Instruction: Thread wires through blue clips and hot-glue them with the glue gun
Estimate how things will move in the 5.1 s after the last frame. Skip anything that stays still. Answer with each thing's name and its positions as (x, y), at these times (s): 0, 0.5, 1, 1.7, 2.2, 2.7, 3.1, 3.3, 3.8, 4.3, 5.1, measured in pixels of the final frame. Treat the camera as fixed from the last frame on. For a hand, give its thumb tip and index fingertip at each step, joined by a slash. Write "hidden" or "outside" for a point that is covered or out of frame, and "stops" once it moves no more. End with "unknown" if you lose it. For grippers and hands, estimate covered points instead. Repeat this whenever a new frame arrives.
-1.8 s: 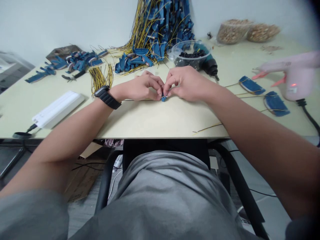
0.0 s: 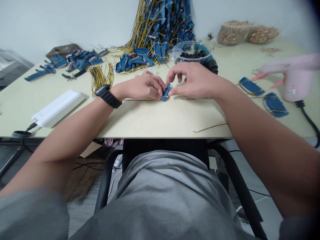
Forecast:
blue clip with yellow and black wires: (166, 93) (167, 92) (167, 91) (168, 92) (168, 93) (168, 90) (157, 85) (150, 85) (153, 85) (154, 83) (157, 83)
right hand: (166, 99)/(167, 90) (159, 105)/(162, 84) (160, 105)/(163, 83) (166, 108)/(162, 84) (170, 90)/(175, 95) (174, 87)/(172, 89) (161, 88)/(161, 86) (152, 87)/(155, 85) (159, 75)/(157, 76) (155, 86)/(164, 90) (154, 84)/(163, 85)

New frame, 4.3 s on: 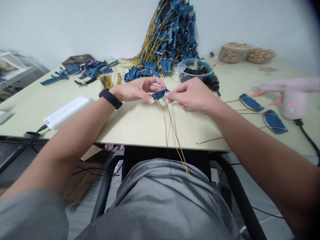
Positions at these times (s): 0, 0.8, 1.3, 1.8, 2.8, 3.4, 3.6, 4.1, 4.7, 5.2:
blue clip with yellow and black wires: (159, 95) (162, 95) (163, 93) (164, 94) (165, 94) stops
left hand: (155, 108)/(162, 89) (161, 108)/(165, 89) (163, 106)/(164, 88) (164, 106)/(166, 88) (164, 108)/(165, 87) (165, 110)/(166, 87) (164, 110)/(166, 86) (165, 111)/(169, 85) (165, 112)/(172, 88) (170, 111)/(169, 84)
right hand: (160, 97)/(169, 101) (159, 95)/(167, 97) (163, 95)/(170, 95) (175, 94)/(169, 94) (169, 91)/(172, 92) (169, 93)/(176, 92) (169, 92)/(175, 92) (169, 89)/(175, 91) stops

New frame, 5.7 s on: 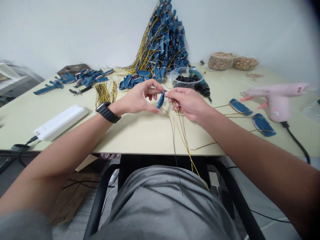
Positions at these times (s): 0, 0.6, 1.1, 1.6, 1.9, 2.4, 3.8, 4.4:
blue clip with yellow and black wires: (161, 100) (162, 100) (162, 99) (160, 93) (159, 92) (159, 92) (159, 94) (160, 96)
left hand: (164, 118)/(159, 93) (166, 116)/(157, 93) (165, 114)/(157, 92) (162, 100)/(162, 89) (162, 96)/(163, 88) (160, 94)/(162, 88) (157, 98)/(161, 89) (158, 104)/(162, 92)

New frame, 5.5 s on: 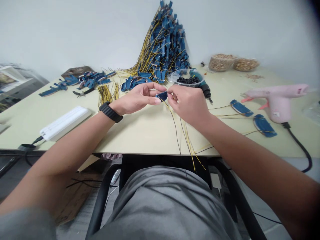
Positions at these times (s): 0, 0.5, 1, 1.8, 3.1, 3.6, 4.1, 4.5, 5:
blue clip with yellow and black wires: (162, 97) (164, 98) (165, 99) (165, 99) (156, 98) (154, 101) (150, 104) (152, 102) (155, 101)
pink hot glue gun: (278, 97) (278, 97) (278, 97) (278, 97) (275, 95) (250, 92) (220, 88) (192, 85) (190, 88)
left hand: (163, 104)/(164, 92) (166, 113)/(164, 93) (167, 117)/(165, 93) (167, 116)/(163, 94) (153, 98)/(159, 96) (147, 98)/(158, 99) (142, 98)/(157, 103) (147, 97)/(157, 100) (151, 96)/(158, 99)
right hand: (170, 95)/(166, 95) (172, 95)/(167, 99) (173, 98)/(170, 101) (168, 96)/(168, 98) (270, 112)/(279, 115) unknown

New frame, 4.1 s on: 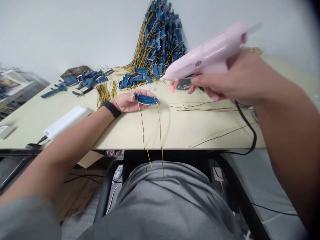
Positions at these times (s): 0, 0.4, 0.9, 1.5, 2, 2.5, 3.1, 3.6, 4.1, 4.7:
pink hot glue gun: (219, 80) (189, 79) (187, 82) stops
left hand: (137, 94)/(154, 99) (143, 93)/(154, 96) (146, 92)/(155, 95) stops

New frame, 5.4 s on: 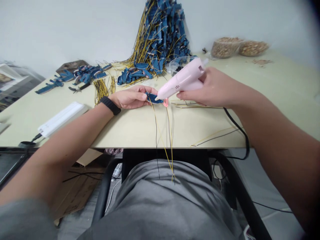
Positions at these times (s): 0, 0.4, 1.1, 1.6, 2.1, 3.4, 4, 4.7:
pink hot glue gun: (184, 78) (180, 76) (186, 71) (181, 73) (182, 73) (182, 74) stops
right hand: (178, 98)/(184, 94) (172, 99)/(182, 93) (177, 93)/(179, 96) (173, 95)/(175, 95) (174, 94)/(175, 96) (172, 97)/(179, 96) (177, 97)/(180, 97) (177, 98)/(183, 94)

